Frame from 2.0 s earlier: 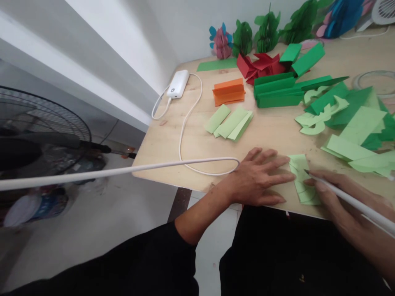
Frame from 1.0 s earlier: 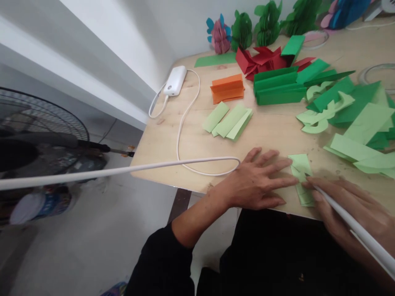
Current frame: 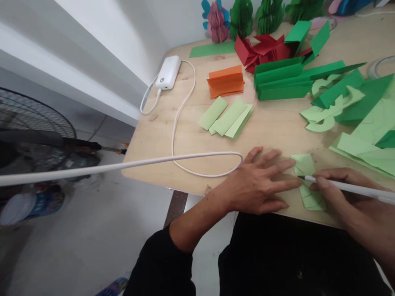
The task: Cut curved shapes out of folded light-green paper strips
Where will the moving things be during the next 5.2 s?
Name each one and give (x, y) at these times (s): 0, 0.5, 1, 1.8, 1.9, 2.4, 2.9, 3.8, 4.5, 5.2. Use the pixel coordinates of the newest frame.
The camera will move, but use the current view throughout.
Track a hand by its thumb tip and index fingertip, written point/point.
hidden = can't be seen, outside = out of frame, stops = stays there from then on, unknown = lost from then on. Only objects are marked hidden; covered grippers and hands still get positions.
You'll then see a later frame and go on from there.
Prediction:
white pen: (349, 188) (348, 187) (350, 189) (355, 190) (355, 191) (357, 190) (370, 217) (367, 251) (369, 217) (364, 216)
left hand: (287, 207)/(299, 183) (288, 208)/(298, 184) (287, 206)/(298, 183) (287, 206)/(298, 183) (288, 206)/(298, 183) (287, 207)/(298, 184) (286, 205)/(297, 183) (294, 228)/(302, 200) (292, 224)/(300, 199) (292, 224)/(301, 198)
right hand: (317, 178)/(317, 182) (313, 178)/(316, 182) (314, 180)/(316, 184) (320, 180)/(321, 182) (321, 180)/(321, 181) (319, 178)/(321, 180) (336, 202)/(325, 184) (325, 211)/(319, 198) (326, 200)/(320, 192) (321, 198)/(316, 193)

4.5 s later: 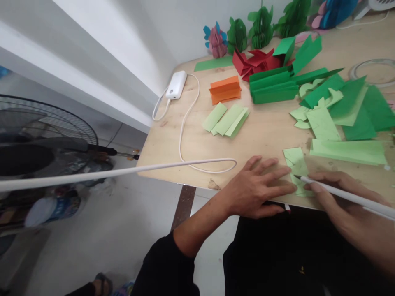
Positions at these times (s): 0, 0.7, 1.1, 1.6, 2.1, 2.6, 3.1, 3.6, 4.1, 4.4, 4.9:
white pen: (347, 196) (342, 195) (343, 196) (343, 197) (347, 201) (351, 206) (354, 210) (355, 220) (353, 201) (343, 197) (343, 196)
right hand: (310, 184)/(308, 179) (306, 183)/(304, 180) (306, 183)/(304, 180) (309, 185)/(307, 182) (315, 188)/(313, 184) (317, 192)/(315, 187) (320, 194)/(318, 190) (318, 196)/(307, 180) (325, 192)/(311, 182) (315, 188)/(313, 188) (314, 188)/(313, 190)

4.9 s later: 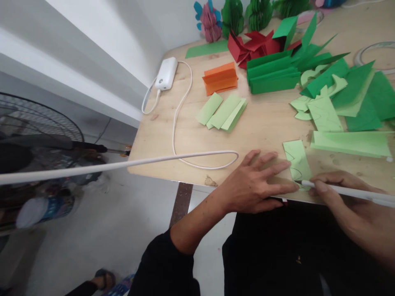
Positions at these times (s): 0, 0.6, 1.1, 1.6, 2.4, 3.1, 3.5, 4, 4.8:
white pen: (347, 192) (348, 192) (348, 192) (350, 191) (356, 190) (367, 192) (366, 193) stops
right hand: (317, 184)/(314, 185) (317, 183)/(315, 183) (316, 183)/(315, 183) (321, 182)/(319, 183) (323, 177)/(323, 181) (323, 179)/(321, 179) (325, 181)/(320, 179) (325, 182)/(321, 181) (325, 182)/(322, 184)

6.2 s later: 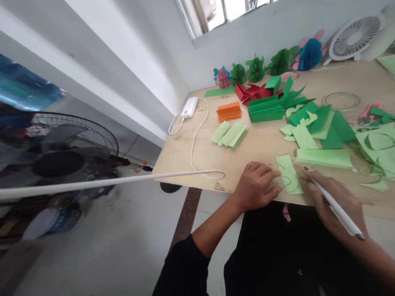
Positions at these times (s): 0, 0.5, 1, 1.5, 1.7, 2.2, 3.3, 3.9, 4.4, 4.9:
white pen: (335, 206) (316, 203) (317, 204) (329, 176) (332, 168) (347, 155) (339, 154) (342, 148) (356, 147) (343, 172)
wavy light-green paper template: (286, 177) (286, 177) (286, 177) (263, 175) (260, 161) (258, 164) stops
light-green paper strip with traced curves: (289, 174) (289, 175) (289, 176) (289, 175) (289, 175) (288, 174) (309, 153) hidden hidden hidden
long folded light-green paper: (323, 158) (323, 158) (323, 158) (312, 156) (318, 150) (322, 143) (319, 138) (337, 132) (341, 132) (341, 132)
pile of light and dark green paper scraps: (317, 127) (317, 127) (317, 127) (317, 127) (317, 127) (317, 127) (314, 122) (329, 114) (334, 112) (334, 112)
left hand: (282, 190)/(280, 176) (284, 178)/(280, 174) (283, 178)/(281, 177) (253, 170)/(256, 171) (260, 168)/(261, 159) (288, 193)/(286, 188) (310, 153)/(303, 137) (336, 144)/(328, 120) (316, 121)/(311, 116) (291, 102)/(292, 95)
right hand: (308, 186)/(302, 175) (301, 187)/(297, 178) (303, 188)/(299, 178) (334, 162)/(319, 155) (332, 153)/(327, 148) (332, 143)/(333, 139) (328, 140)/(330, 134) (341, 141)/(334, 131) (351, 139)/(347, 120) (331, 161)/(336, 137)

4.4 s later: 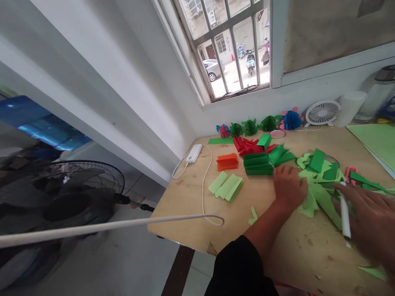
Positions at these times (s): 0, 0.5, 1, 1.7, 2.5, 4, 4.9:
white pen: (344, 214) (334, 247) (333, 250) (334, 250) (331, 240) (336, 247) (336, 249)
dark-green paper offcut: (281, 155) (284, 151) (299, 147) hidden hidden hidden hidden
stack of folded dark-green strips: (258, 164) (258, 164) (258, 164) (260, 169) (260, 172) stops
left hand: (305, 179)/(300, 172) (281, 157)/(281, 150) (284, 159)/(290, 153) (250, 185)/(255, 182) (266, 154)/(263, 146) (256, 195)/(258, 176) (267, 197)/(266, 180)
right hand: (339, 204)/(330, 185) (324, 230)/(319, 207) (321, 233)/(313, 218) (323, 234)/(315, 218) (328, 236)/(315, 218) (326, 234)/(317, 218) (321, 230)/(316, 217)

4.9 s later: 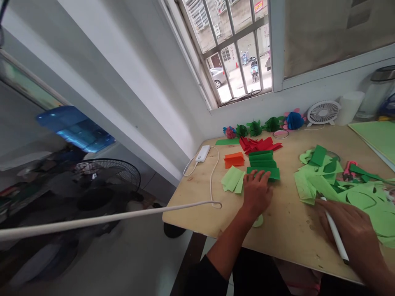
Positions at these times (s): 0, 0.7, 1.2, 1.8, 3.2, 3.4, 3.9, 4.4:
white pen: (335, 231) (334, 231) (393, 175) (325, 255) (303, 249) (309, 249) (326, 249) (342, 242)
wavy light-green paper template: (259, 220) (259, 220) (259, 214) (265, 214) (274, 210) (274, 210) (274, 210) (276, 214)
plain folded light-green paper strip: (239, 183) (239, 183) (239, 183) (239, 183) (242, 185) (248, 198) (286, 219) (302, 220)
left hand: (270, 188)/(269, 174) (280, 165)/(275, 144) (256, 234)/(261, 217) (268, 233)/(273, 223) (238, 198)/(241, 198) (242, 211)/(245, 214) (282, 233)/(278, 242) (277, 231)/(280, 226)
right hand: (321, 215)/(316, 204) (321, 215)/(315, 204) (356, 181)/(350, 154) (306, 237)/(296, 220) (291, 238)/(282, 219) (294, 235)/(287, 219) (296, 225)/(299, 214) (303, 217)/(311, 211)

